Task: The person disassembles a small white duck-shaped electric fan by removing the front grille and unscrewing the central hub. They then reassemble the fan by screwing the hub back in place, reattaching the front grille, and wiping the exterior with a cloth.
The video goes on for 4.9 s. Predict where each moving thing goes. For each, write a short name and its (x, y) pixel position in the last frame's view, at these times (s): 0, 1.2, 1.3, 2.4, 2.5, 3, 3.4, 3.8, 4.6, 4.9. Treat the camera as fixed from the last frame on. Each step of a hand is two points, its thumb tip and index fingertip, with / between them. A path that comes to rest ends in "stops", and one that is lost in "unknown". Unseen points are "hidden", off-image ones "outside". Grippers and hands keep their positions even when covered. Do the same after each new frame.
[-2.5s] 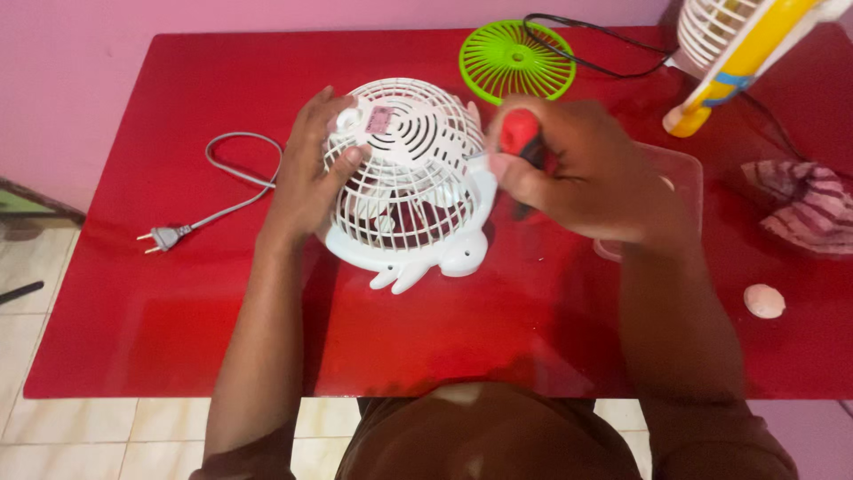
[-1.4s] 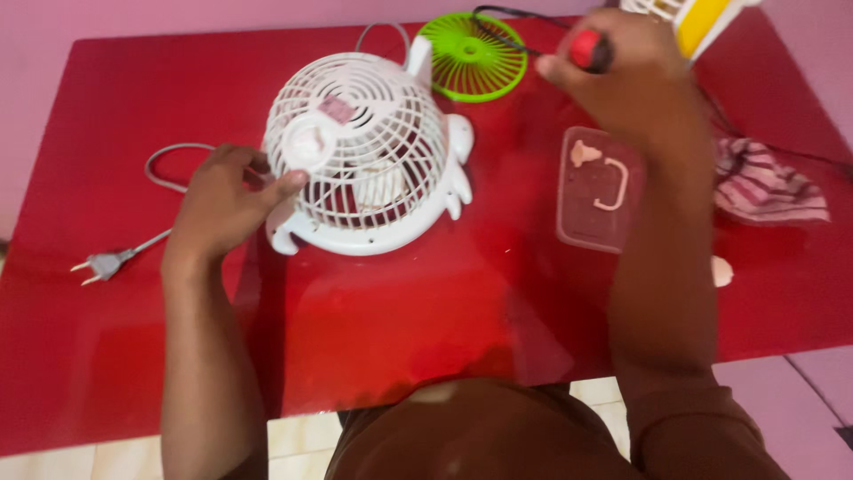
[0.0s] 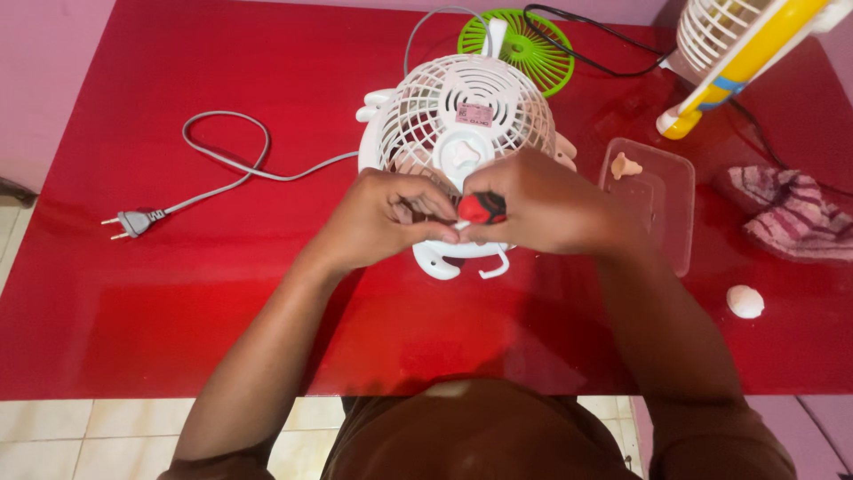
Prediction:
red and black screwdriver: (482, 208) (476, 215) (474, 216) (467, 213) (467, 211) (466, 212) (468, 213) (574, 132) (577, 152) (584, 163)
white U-shaped plastic handle: (490, 259) (433, 218) (431, 216) (428, 217) (427, 215) (426, 212) (427, 211) (431, 251) (431, 251) (437, 257)
left hand: (453, 239)/(451, 219) (398, 222)/(405, 214) (397, 218)/(406, 210) (402, 224)/(400, 212) (402, 221)/(400, 208) (400, 220)/(392, 209) (400, 215)/(394, 204) (421, 189)/(392, 153) (366, 191)/(386, 116) (371, 201)/(378, 126)
right hand: (465, 242)/(481, 217) (477, 232)/(468, 208) (475, 232)/(465, 209) (461, 226)/(466, 207) (456, 224)/(465, 205) (458, 226)/(465, 205) (455, 225)/(466, 205) (532, 150)/(563, 130) (564, 209)/(564, 130) (569, 222)/(567, 134)

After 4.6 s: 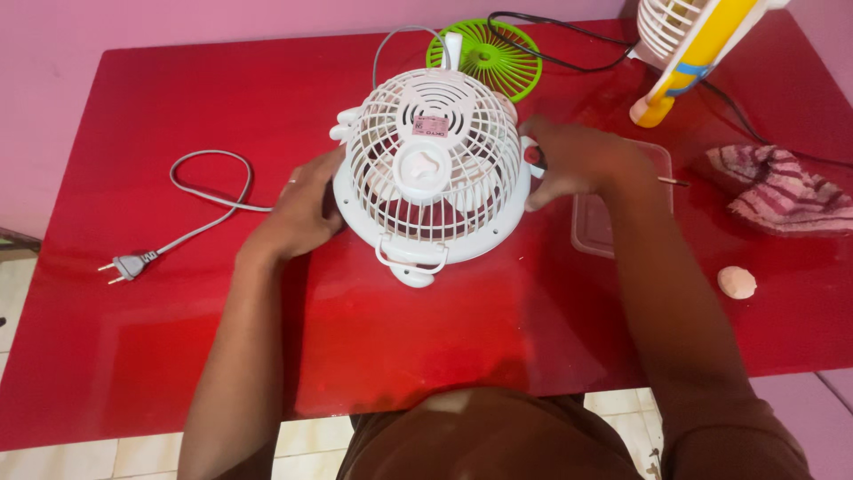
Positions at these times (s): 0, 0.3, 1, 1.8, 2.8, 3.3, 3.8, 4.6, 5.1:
white duck-shaped fan: (431, 167) (435, 172) (435, 115) (434, 163) (418, 188) (435, 207) (442, 215) stops
red and black screwdriver: (540, 156) (548, 166) (590, 129) (583, 151) (617, 140) (560, 137) (486, 180) (672, 119) (761, 206)
small white plastic hub piece: hidden hidden hidden hidden (596, 154) (513, 151) (448, 186) (442, 194) (447, 195)
left hand: (343, 214)/(354, 142) (350, 223)/(349, 152) (330, 176)/(316, 132) (336, 159)/(314, 112) (336, 192)/(317, 133) (349, 203)/(330, 151) (441, 200)/(439, 177) (438, 210)/(435, 179) (440, 217)/(452, 186)
right hand: (533, 212)/(526, 137) (540, 223)/(529, 141) (573, 157)/(557, 138) (545, 177)/(583, 182) (611, 172)/(629, 147) (544, 159)/(558, 132) (473, 190)/(475, 169) (644, 127)/(650, 113) (626, 177)/(636, 166)

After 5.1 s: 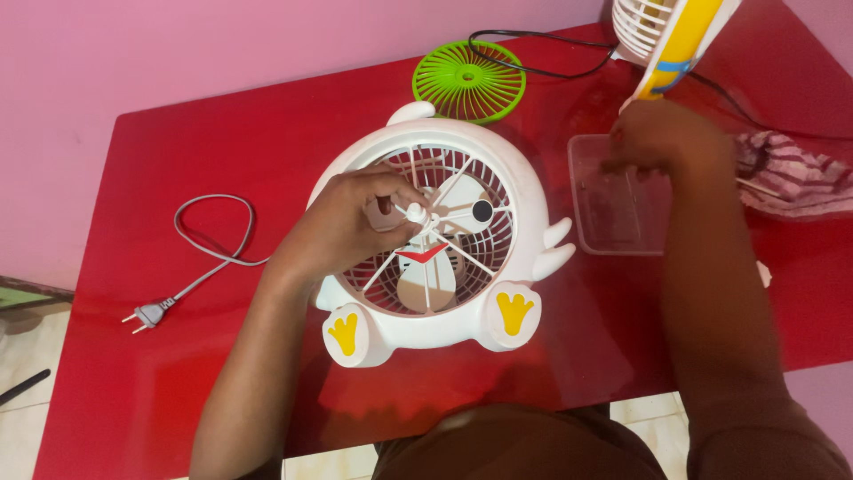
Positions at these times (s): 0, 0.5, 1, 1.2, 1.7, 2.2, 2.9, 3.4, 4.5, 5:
red and black screwdriver: (746, 183) (703, 183) (620, 103) (573, 147) (529, 215) (635, 108) (593, 130) (528, 126) (425, 124) (421, 131)
small white plastic hub piece: (417, 213) (414, 213) (406, 211) hidden hidden hidden hidden (408, 212) (399, 213) hidden
small dark screw: hidden hidden hidden hidden (467, 245) (451, 205) (453, 209) (450, 219) (423, 208) (418, 212)
left hand: (416, 234)/(423, 204) (425, 234)/(422, 194) (420, 214)/(413, 198) (436, 233)/(427, 219) (456, 256)/(447, 242) (440, 212)/(448, 195) (441, 220)/(449, 203) (442, 236)/(449, 205) (427, 213)/(422, 207) (432, 215)/(423, 206)
right hand: (607, 171)/(617, 158) (590, 182)/(602, 169) (597, 137)/(613, 119) (528, 188)/(534, 169) (483, 260)/(496, 229) (729, 57)/(728, 20) (637, 107)/(695, 60) (504, 142)/(573, 46) (385, 136)/(398, 65) (381, 145)/(390, 77)

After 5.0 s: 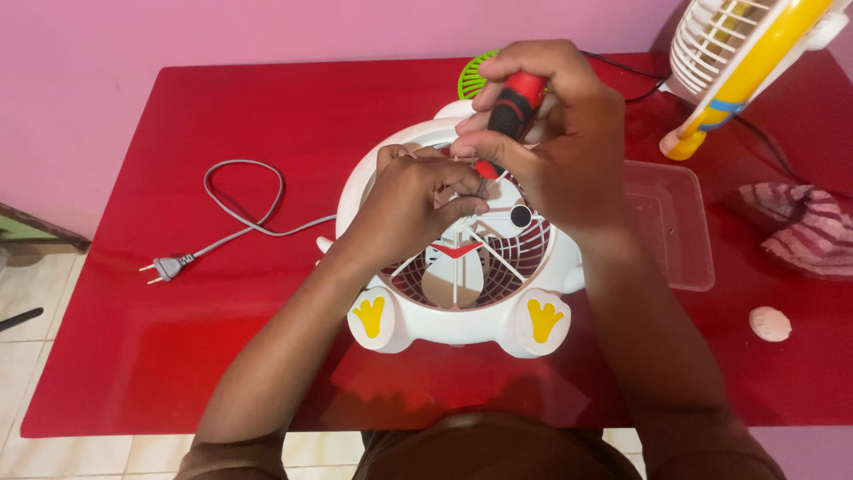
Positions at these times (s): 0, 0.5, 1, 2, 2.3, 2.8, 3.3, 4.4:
red and black screwdriver: (507, 127) (489, 129) (483, 123) (467, 135) (487, 125) (471, 122) (483, 133) (490, 128)
left hand: (485, 212)/(477, 202) (486, 200)/(462, 191) (481, 195)/(462, 183) (482, 202)/(476, 186) (485, 197)/(485, 198) (478, 197)/(480, 190) (474, 203)/(481, 197) (479, 208)/(486, 208)
right hand: (462, 133)/(491, 68) (469, 148)/(470, 54) (462, 150)/(468, 51) (482, 153)/(478, 77) (466, 154)/(478, 62) (495, 137)/(484, 49) (468, 151)/(483, 72) (476, 137)/(518, 76)

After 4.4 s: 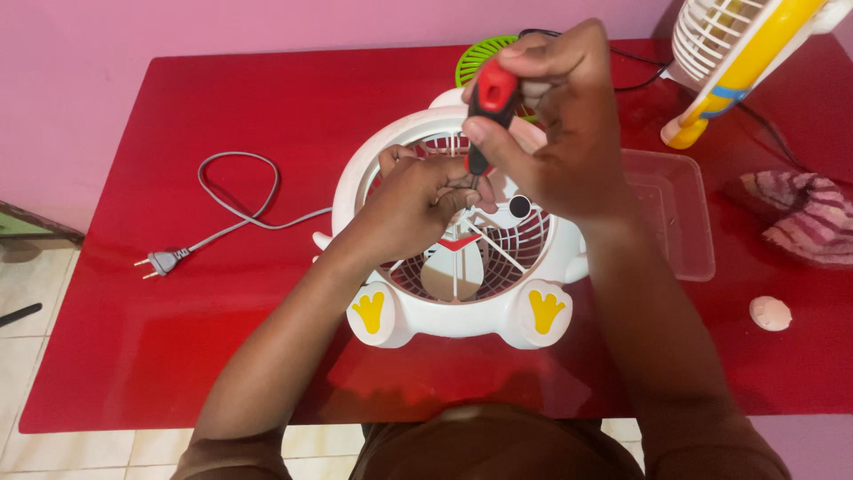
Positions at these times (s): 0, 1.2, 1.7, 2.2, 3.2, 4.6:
left hand: (478, 202)/(485, 202) (490, 189)/(470, 186) (483, 189)/(471, 195) (481, 188)/(449, 197) (476, 190)/(485, 190) (488, 203)/(472, 198)
right hand: (474, 129)/(517, 64) (466, 134)/(521, 62) (487, 137)/(507, 61) (498, 134)/(507, 59) (478, 138)/(513, 57) (469, 133)/(512, 67)

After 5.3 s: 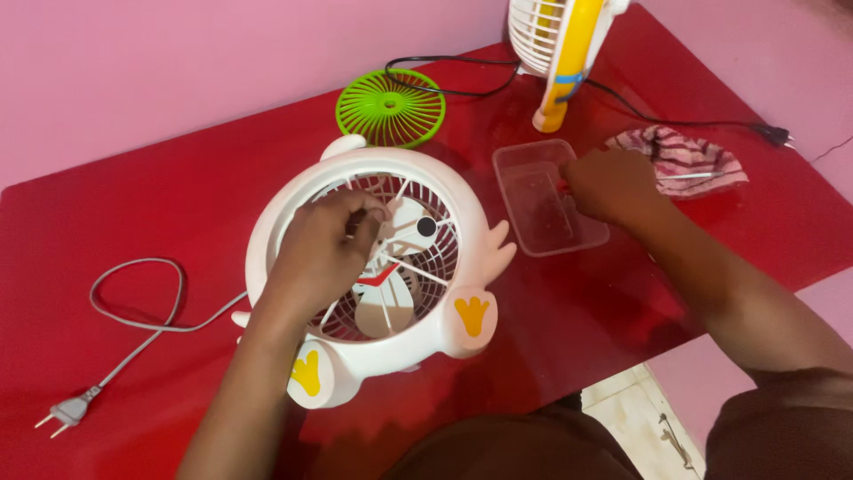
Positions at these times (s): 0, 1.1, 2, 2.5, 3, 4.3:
red and black screwdriver: (570, 188) (404, 171) (395, 95) (386, 107) (386, 116) (376, 130)
small dark screw: hidden (376, 202) (343, 205) (340, 213) stops
left hand: (374, 222)/(377, 217) (387, 223)/(366, 197) (324, 214)/(338, 170) (326, 218)/(337, 170) (329, 215)/(338, 177) (343, 223)/(337, 181)
right hand: (576, 192)/(576, 185) (390, 211)/(385, 186) (372, 105)/outside (362, 128)/(404, 20) (364, 144)/(403, 29) (349, 161)/(401, 56)

